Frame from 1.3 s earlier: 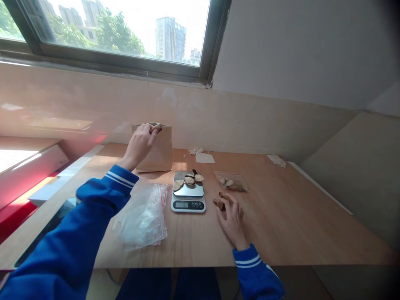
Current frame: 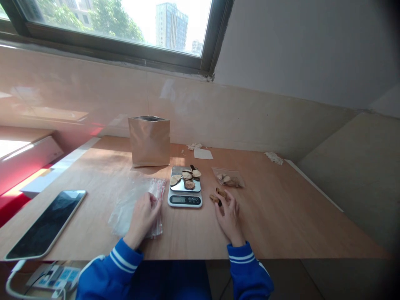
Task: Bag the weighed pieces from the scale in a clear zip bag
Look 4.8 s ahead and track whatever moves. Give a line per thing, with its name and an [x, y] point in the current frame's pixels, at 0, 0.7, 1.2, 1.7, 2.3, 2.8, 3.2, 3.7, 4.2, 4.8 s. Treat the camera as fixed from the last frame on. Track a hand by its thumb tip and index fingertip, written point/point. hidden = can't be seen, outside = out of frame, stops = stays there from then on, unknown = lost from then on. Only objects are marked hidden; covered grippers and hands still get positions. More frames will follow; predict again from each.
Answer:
clear zip bag: [135, 208] [130, 210] [129, 214] [153, 192] [146, 186] [142, 181] [132, 181] stops
dark-rimmed brown dried slice: [189, 184] [189, 184] [189, 184] [189, 184] [189, 184] [180, 171] hidden hidden hidden hidden
pale round dried slice: [196, 172] [196, 172] [196, 172] [196, 172] [196, 172] [196, 172] [196, 172] [196, 172] [189, 170] [180, 165]
left hand: [159, 199]/[156, 203] [156, 203]/[153, 214] [162, 193]/[158, 204] [155, 183]/[154, 194] [151, 172]/[150, 183] [152, 174]/[152, 186] [151, 179]/[151, 191] [150, 178]/[151, 190] stops
right hand: [217, 203]/[215, 194] [210, 206]/[207, 202] [171, 205]/[172, 215] [184, 188]/[187, 198] [190, 188]/[188, 182] [179, 175]/[178, 172] [174, 175]/[170, 173] [175, 175]/[174, 173] [179, 170]/[175, 171] [176, 168]/[178, 160]

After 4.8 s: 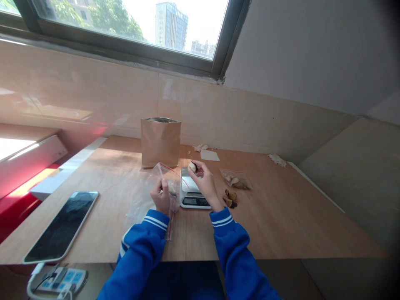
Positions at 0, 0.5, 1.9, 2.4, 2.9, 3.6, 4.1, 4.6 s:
clear zip bag: [171, 188] [167, 187] [170, 191] [168, 189] [181, 195] [189, 204] stops
pale round dried slice: [193, 167] [167, 180] hidden hidden hidden hidden hidden hidden
right hand: [190, 170]/[191, 163] [196, 169]/[194, 163] [161, 172]/[158, 178] [171, 188]/[177, 172] [204, 185]/[199, 188] [207, 189]/[205, 191] [210, 190]/[207, 189] [213, 190]/[208, 190]

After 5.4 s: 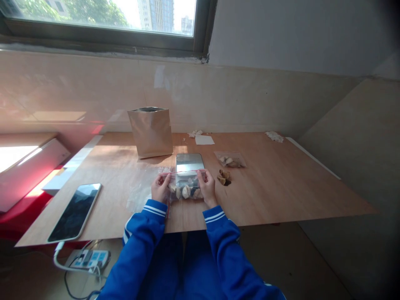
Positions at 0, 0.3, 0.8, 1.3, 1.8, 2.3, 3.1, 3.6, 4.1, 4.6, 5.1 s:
left hand: [171, 175]/[170, 175] [170, 175]/[169, 175] [172, 175]/[171, 176] [168, 173]/[169, 175] [170, 175]/[169, 177] [172, 176]/[172, 176] [173, 176]/[172, 177] [173, 177]/[172, 178] [176, 179]/[174, 177] [178, 181]/[177, 179] [179, 181]/[179, 180]
right hand: [199, 172]/[197, 173] [197, 174]/[195, 174] [200, 172]/[197, 173] [198, 174]/[196, 174] [198, 173]/[197, 174] [195, 174]/[193, 174] [195, 174]/[193, 174] [193, 175]/[192, 174] [192, 176]/[191, 175] [189, 178]/[188, 178] [187, 180]/[187, 180]

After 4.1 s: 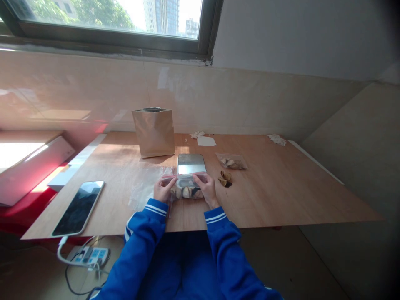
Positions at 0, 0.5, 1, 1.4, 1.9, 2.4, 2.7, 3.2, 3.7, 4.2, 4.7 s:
clear zip bag: [186, 187] [185, 189] [186, 190] [185, 191] [185, 191] [186, 191] [185, 191] [192, 191] [237, 165] stops
small bunch of brown dried slices: [225, 179] [225, 179] [225, 179] [225, 179] [225, 179] [225, 179] [225, 179] [225, 179] [225, 179] [224, 180] [197, 160]
left hand: [177, 178]/[176, 177] [180, 180]/[179, 179] [181, 181]/[180, 180] [183, 182]/[182, 181] [184, 182]/[182, 182] [183, 182]/[183, 181] [175, 176]/[180, 181] [167, 172]/[183, 182] [169, 174]/[179, 181] stops
right hand: [194, 176]/[193, 175] [190, 178]/[190, 178] [189, 180]/[189, 180] [188, 181]/[187, 182] [185, 182]/[185, 184] [190, 177]/[187, 184] [198, 173]/[192, 184] [214, 167]/[202, 181] [253, 146]/[255, 151] [219, 182]/[219, 177] [194, 160]/[193, 162]

